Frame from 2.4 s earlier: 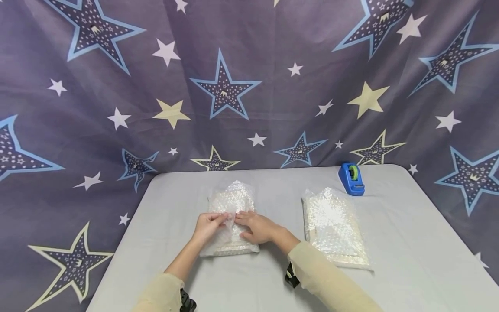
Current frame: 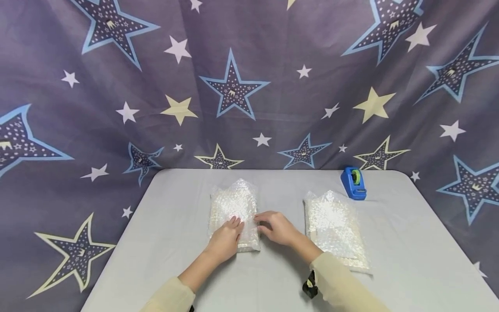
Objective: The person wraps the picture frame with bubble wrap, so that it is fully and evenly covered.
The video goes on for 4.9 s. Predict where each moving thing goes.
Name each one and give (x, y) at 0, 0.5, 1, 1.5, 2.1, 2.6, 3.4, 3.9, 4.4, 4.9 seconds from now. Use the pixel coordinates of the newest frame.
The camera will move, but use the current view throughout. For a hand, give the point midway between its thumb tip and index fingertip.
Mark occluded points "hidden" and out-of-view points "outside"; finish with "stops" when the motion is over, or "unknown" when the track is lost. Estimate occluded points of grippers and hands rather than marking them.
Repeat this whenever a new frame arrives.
strip of clear tape: hidden hidden hidden hidden hidden (367, 195) (363, 191) (359, 188) stops
right hand: (251, 222) (280, 210) (316, 202) (345, 196) (361, 196) (364, 193) (359, 189) (355, 187) stops

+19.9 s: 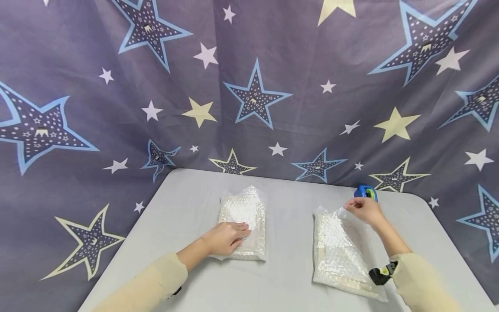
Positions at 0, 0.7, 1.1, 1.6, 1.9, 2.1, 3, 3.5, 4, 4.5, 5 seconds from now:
strip of clear tape: (344, 210) (272, 211) (246, 219) (244, 221) (245, 221) (246, 222) (249, 220) hidden hidden hidden hidden
left hand: (242, 235) (242, 235) (242, 236) (242, 236) (242, 236) (242, 236) (242, 236) (242, 235) (240, 226) (236, 227) (242, 220)
right hand: (340, 207) (269, 207) (243, 215) (242, 218) (244, 217) (244, 217) (248, 212) (247, 222) stops

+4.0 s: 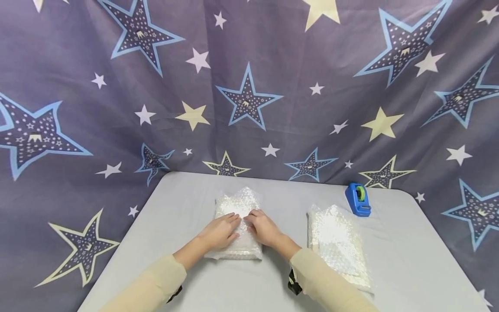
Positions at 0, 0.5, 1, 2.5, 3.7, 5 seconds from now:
bubble-wrapped picture frame: (237, 225) (237, 225) (238, 225) (238, 224) (238, 225) (265, 202)
left hand: (235, 226) (231, 227) (237, 220) (232, 221) (228, 218) (239, 197)
right hand: (242, 222) (242, 222) (244, 221) (244, 222) (247, 218) (280, 202)

